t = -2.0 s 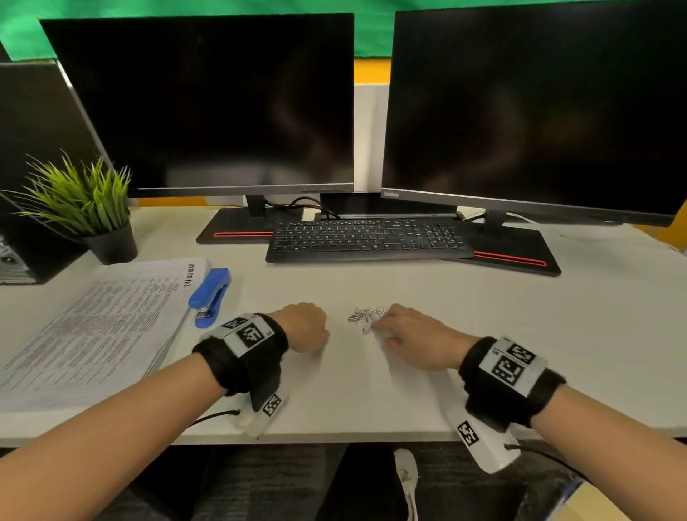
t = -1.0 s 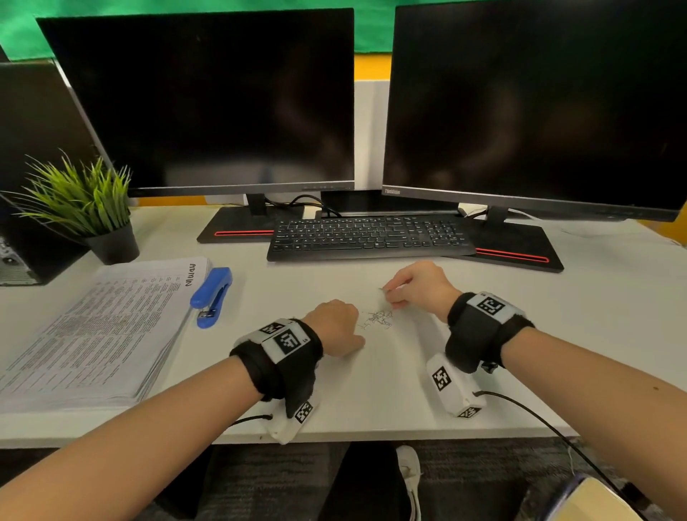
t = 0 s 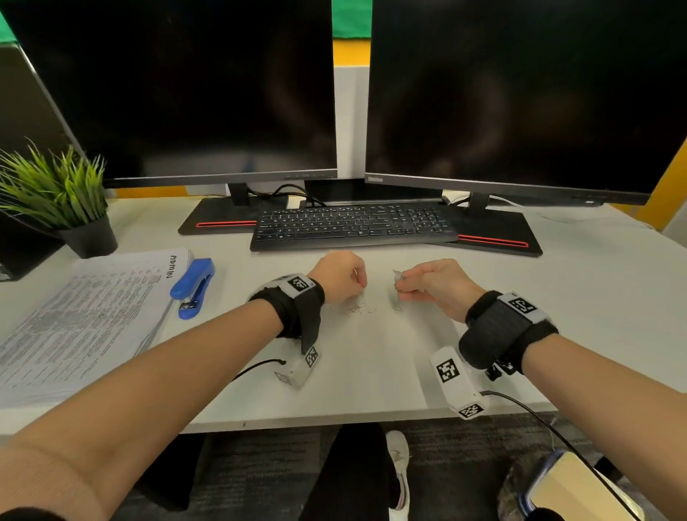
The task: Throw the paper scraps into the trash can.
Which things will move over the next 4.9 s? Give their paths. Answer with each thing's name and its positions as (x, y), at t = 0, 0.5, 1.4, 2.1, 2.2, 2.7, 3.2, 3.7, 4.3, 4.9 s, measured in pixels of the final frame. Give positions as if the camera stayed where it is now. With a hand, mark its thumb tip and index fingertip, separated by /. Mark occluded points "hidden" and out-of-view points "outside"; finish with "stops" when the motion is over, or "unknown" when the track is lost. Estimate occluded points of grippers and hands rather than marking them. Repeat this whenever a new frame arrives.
swing lid of trash can: (580, 492) (580, 492) (580, 492) (596, 501) (592, 502) (593, 502) (582, 492) stops
large bunch of paper scraps: (398, 277) (436, 253) outside outside outside hidden hidden hidden hidden hidden
pinch of tiny paper scraps: hidden (384, 324) (384, 324) (384, 324) (384, 324) (384, 324) (384, 324) (384, 324) (384, 324) (357, 312)
left hand: (357, 282)/(363, 284) (387, 251)/(391, 246) outside (572, 501)/(577, 510) (570, 503)/(572, 507) (568, 501)/(571, 510) (636, 478)/(632, 490) (602, 371)/(601, 367) (313, 330)/(315, 324) (324, 307)/(336, 297)
right hand: (397, 289)/(397, 281) (429, 261)/(428, 255) outside outside outside outside (683, 506)/(672, 488) (649, 297)/(611, 287) (402, 325)/(376, 317) (365, 323)/(359, 306)

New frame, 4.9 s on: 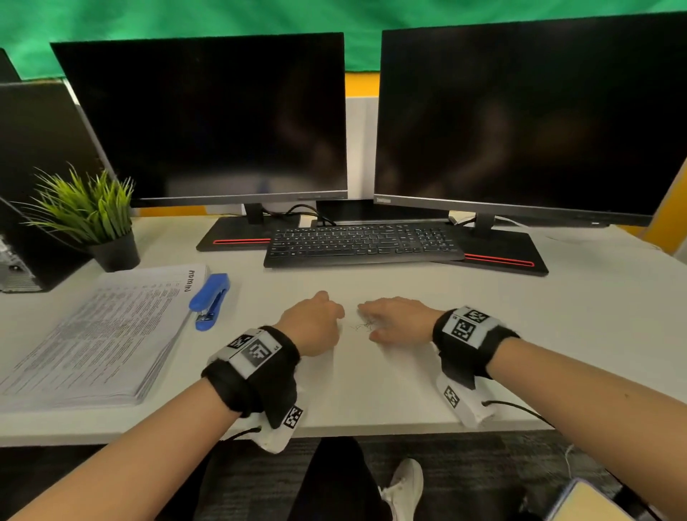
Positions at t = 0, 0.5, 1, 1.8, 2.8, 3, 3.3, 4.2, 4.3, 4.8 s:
pinch of tiny paper scraps: hidden hidden (350, 326) (350, 326) (383, 338) hidden hidden hidden hidden hidden
left hand: (333, 320)/(345, 311) (324, 311)/(341, 309) (320, 323)/(334, 320) (361, 321)/(366, 320) (382, 327)/(391, 331) (380, 325)/(389, 330) (383, 323)/(391, 323) (513, 268)/(526, 266) (596, 300)/(614, 300) outside
right hand: (373, 337)/(367, 321) (371, 322)/(360, 322) (375, 321)/(368, 327) (406, 301)/(403, 303) (425, 295)/(418, 293) (430, 294)/(425, 295) (434, 296)/(431, 297) (559, 297)/(557, 298) (629, 325)/(626, 325) outside

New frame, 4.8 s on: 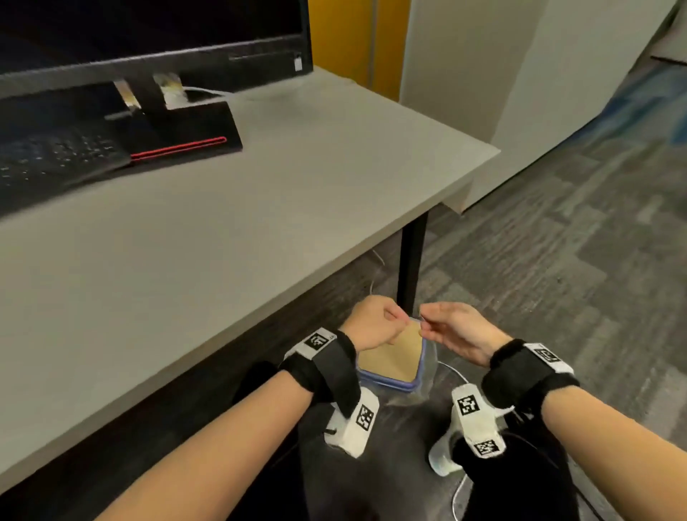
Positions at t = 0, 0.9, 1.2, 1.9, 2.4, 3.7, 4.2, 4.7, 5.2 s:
swing lid of trash can: (393, 353) (393, 344) (393, 340) (396, 331) (377, 352) stops
left hand: (401, 322)/(409, 326) (375, 347)/(381, 349) (372, 346)/(382, 349) (383, 333)/(390, 333) (260, 296)/(274, 291) outside outside outside outside
right hand: (421, 312)/(419, 312) (403, 358)/(397, 358) (399, 357)/(395, 357) (406, 335)/(409, 324) (332, 152)/(312, 136) outside outside outside outside

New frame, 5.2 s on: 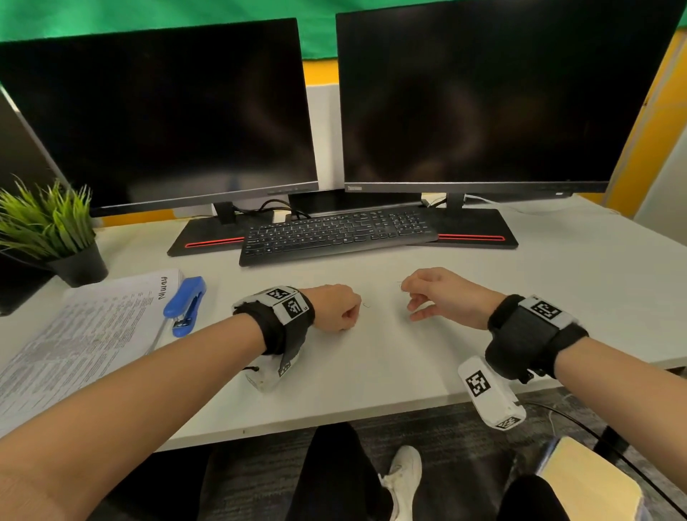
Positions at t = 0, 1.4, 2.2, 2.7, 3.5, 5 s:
left hand: (350, 316)/(350, 318) (359, 301)/(358, 305) (349, 314)/(350, 318) (345, 271)/(348, 276) outside (574, 479)/(575, 486)
right hand: (401, 286)/(396, 293) (406, 285)/(403, 292) (402, 290)/(399, 295) (404, 277)/(407, 282) outside (611, 510)/(599, 501)

